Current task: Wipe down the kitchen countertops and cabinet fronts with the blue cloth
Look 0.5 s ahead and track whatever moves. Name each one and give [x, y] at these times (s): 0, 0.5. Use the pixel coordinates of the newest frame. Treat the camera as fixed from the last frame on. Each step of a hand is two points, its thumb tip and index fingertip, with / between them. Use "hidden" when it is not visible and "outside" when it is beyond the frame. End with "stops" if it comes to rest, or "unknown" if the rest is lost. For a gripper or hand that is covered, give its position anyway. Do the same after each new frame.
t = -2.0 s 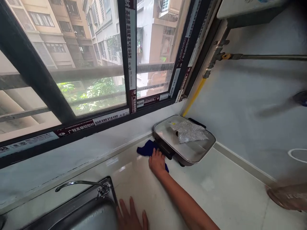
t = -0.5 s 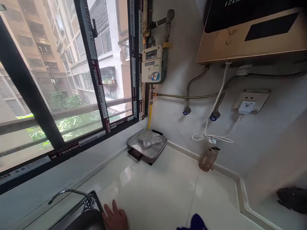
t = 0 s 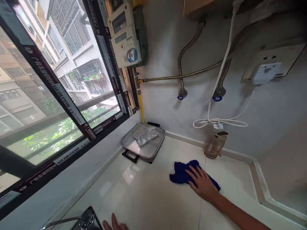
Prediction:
blue cloth: [191, 174] [179, 149]
right hand: [190, 182]/[186, 170] [175, 152]/[177, 146]

